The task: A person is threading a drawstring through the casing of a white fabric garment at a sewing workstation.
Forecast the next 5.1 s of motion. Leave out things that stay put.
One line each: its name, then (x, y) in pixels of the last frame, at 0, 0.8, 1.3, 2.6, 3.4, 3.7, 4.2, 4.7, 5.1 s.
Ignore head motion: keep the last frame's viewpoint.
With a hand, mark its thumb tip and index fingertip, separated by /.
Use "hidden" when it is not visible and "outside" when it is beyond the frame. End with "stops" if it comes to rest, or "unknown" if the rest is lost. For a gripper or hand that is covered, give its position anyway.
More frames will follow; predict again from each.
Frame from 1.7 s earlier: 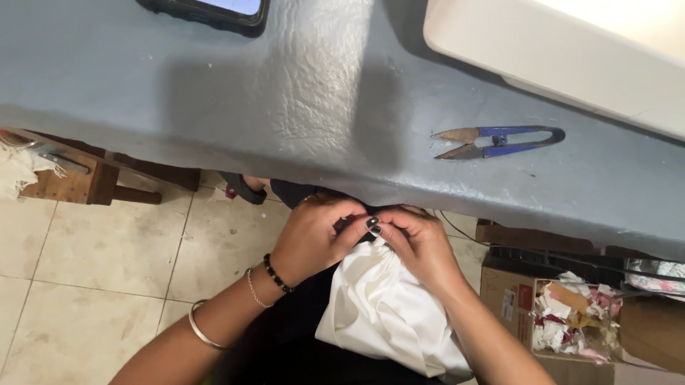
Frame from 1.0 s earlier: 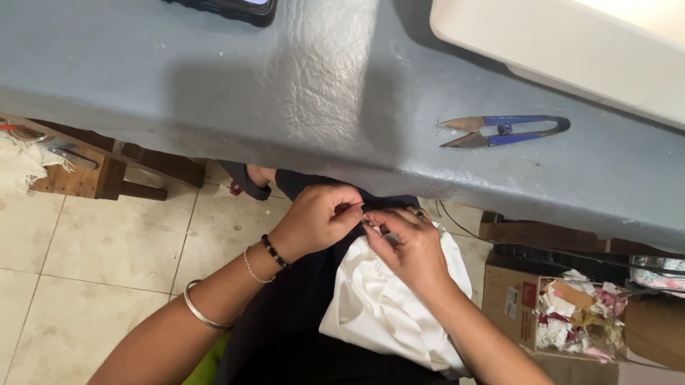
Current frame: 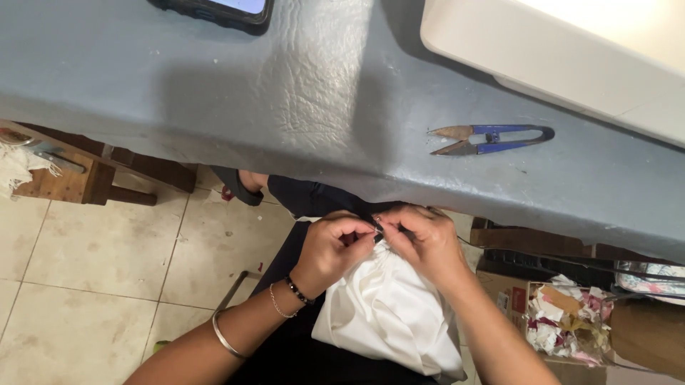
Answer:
white fabric garment: (385, 310) (389, 319) (392, 317) (399, 313) (394, 311) (393, 312) (389, 316) stops
white drawstring: hidden (335, 225) (343, 228) (408, 220) (369, 213) (360, 221) (397, 220) stops
metal safety pin: hidden hidden (389, 268) hidden hidden (387, 231) hidden hidden hidden
left hand: (376, 238)/(373, 230) (380, 261)/(380, 252) (370, 263)/(374, 260) (379, 278)/(386, 270) (378, 266)/(381, 259) (381, 264)/(384, 259) (378, 259)/(382, 250) (376, 258)/(380, 246) (374, 253)/(379, 249)
right hand: (376, 226)/(376, 223) (408, 241)/(392, 233) (397, 235)/(384, 222) (421, 185)/(423, 180) (397, 198)/(397, 181) (399, 220)/(357, 211) (399, 248)/(386, 244) (394, 240)/(396, 248) (396, 243)/(395, 252)

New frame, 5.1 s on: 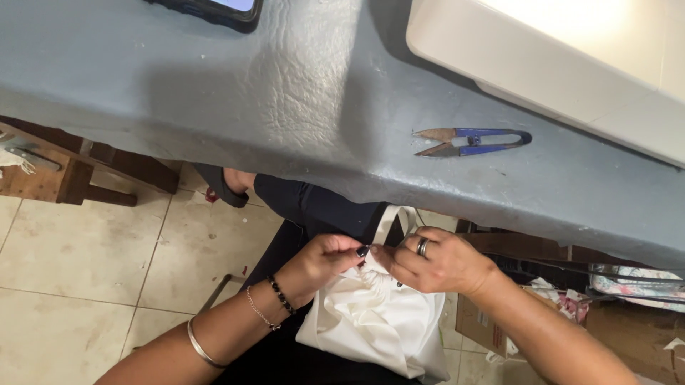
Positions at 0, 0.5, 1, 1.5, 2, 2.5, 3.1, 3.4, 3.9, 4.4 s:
white drawstring: (385, 221) (383, 225) (379, 221) (378, 223) (378, 223) (378, 223) (378, 224) (378, 225) (377, 225) (369, 222)
left hand: (360, 256)/(366, 252) (368, 263)/(369, 255) (366, 261)/(367, 261) (364, 263)/(365, 258) (364, 262)/(367, 260) (364, 261)/(366, 260) (366, 265)/(369, 264) (365, 265)/(366, 267) stops
right hand: (382, 244)/(381, 254) (384, 260)/(382, 253) (405, 276)/(383, 253) (387, 267)/(388, 259) (398, 265)/(392, 254) (389, 267)/(386, 257) (382, 268)/(383, 260) (389, 268)/(388, 261) (387, 269)/(386, 262) (382, 269)/(382, 266)

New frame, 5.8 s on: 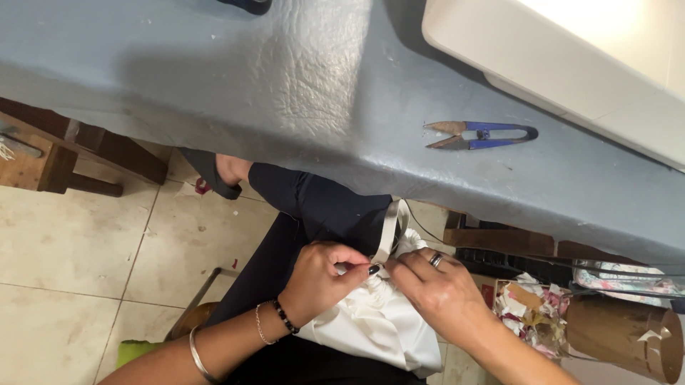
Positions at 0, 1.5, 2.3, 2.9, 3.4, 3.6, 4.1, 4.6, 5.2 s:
white fabric garment: (375, 321) (375, 319) (368, 314) (370, 311) (372, 307) (371, 307) (371, 308) (370, 307) (382, 328)
white drawstring: (391, 222) (384, 217) (371, 212) (373, 213) (368, 211) (367, 212) (369, 212) (372, 212) (378, 216)
metal safety pin: (383, 264) (383, 258) (370, 246) (368, 246) (365, 243) (365, 244) hidden hidden (355, 241)
left hand: (369, 269)/(368, 266) (376, 264)/(376, 261) (365, 249)/(364, 242) (363, 251)/(364, 233) (371, 246)/(365, 238) (373, 248)/(365, 238) (373, 251)/(366, 238) (358, 247)/(359, 229) (371, 294)/(392, 271)
right hand: (401, 268)/(392, 263) (394, 262)/(391, 254) (375, 256)/(373, 236) (375, 246)/(373, 239) (374, 244)/(367, 239) (374, 244)/(367, 239) (374, 246)/(366, 242) (386, 242)/(381, 232) (385, 288)/(383, 269)

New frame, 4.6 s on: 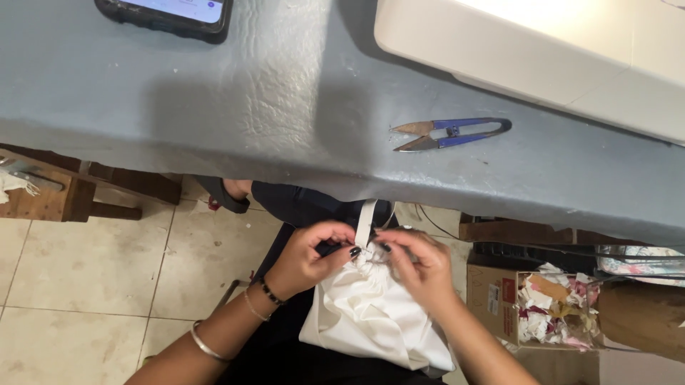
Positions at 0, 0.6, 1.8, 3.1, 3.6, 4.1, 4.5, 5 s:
white fabric garment: (371, 312) (384, 333) (401, 384) outside outside outside outside outside
white drawstring: (366, 217) (371, 220) (364, 303) (408, 327) hidden hidden hidden hidden
metal safety pin: hidden (350, 247) (308, 312) hidden hidden hidden outside outside
left hand: (355, 253)/(355, 235) (369, 299)/(388, 274) outside outside outside outside outside outside
right hand: (382, 245)/(376, 236) (385, 291)/(382, 272) (502, 368)/(517, 334) outside outside outside outside outside

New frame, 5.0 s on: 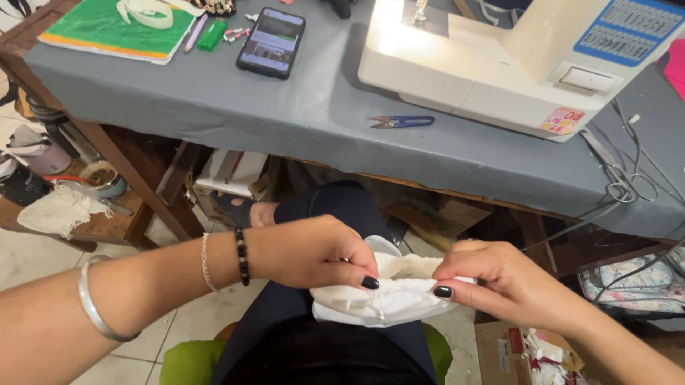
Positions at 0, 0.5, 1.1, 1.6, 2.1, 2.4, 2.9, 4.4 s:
white fabric garment: (394, 291) (386, 294) (387, 288) (382, 291) (378, 285) (377, 288) (376, 286) (390, 292)
metal safety pin: (376, 306) (397, 310) (380, 310) (392, 305) (385, 321) (387, 327) (386, 323) (381, 312)
left hand: (369, 279)/(362, 288) (367, 292)/(382, 300) (338, 294)/(340, 301) (361, 292)/(343, 299) (359, 302)/(360, 307) (351, 305)/(329, 313) (356, 310)/(354, 312) (273, 282)/(286, 297)
right hand: (438, 287)/(435, 298) (407, 304)/(395, 298) (452, 299)/(439, 304) (414, 312)/(396, 285) (397, 307)/(391, 312) (418, 315)/(410, 321) (399, 316)/(388, 315) (483, 326)/(489, 307)

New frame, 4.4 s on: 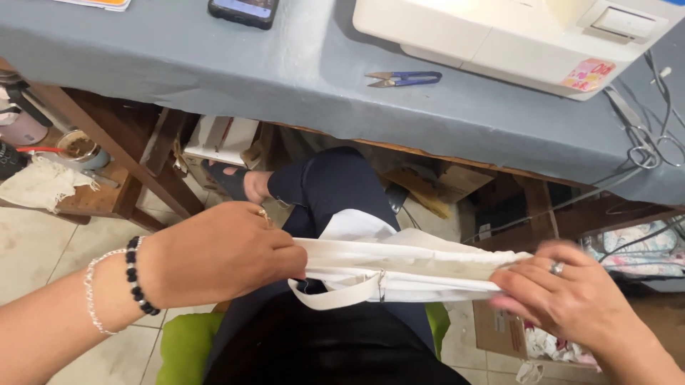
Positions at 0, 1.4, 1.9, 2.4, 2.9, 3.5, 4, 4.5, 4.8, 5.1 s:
white fabric garment: (391, 265) (394, 267) (392, 246) (384, 245) (378, 248) (406, 266) (382, 255) (359, 294) (378, 280) (382, 284)
white drawstring: (337, 298) hidden (384, 319) (380, 306) (356, 327) (301, 228) (257, 149) (322, 165) (296, 160) (259, 183)
metal safety pin: (381, 287) hidden (395, 237) hidden hidden hidden hidden hidden hidden hidden
left hand: (265, 259)/(279, 273) (293, 240)/(308, 247) (261, 218)/(222, 211) (223, 207)/(221, 228) (309, 200)/(329, 212) (346, 239)/(322, 236) (255, 223)/(267, 224) (278, 231)/(302, 240) (252, 228)/(255, 227) (267, 253)/(271, 252)
right hand: (488, 297)/(495, 278) (485, 280)/(478, 266) (538, 277)/(545, 241) (579, 247)/(528, 244) (464, 265)/(456, 264) (492, 257)/(475, 255) (533, 259)/(528, 238) unknown

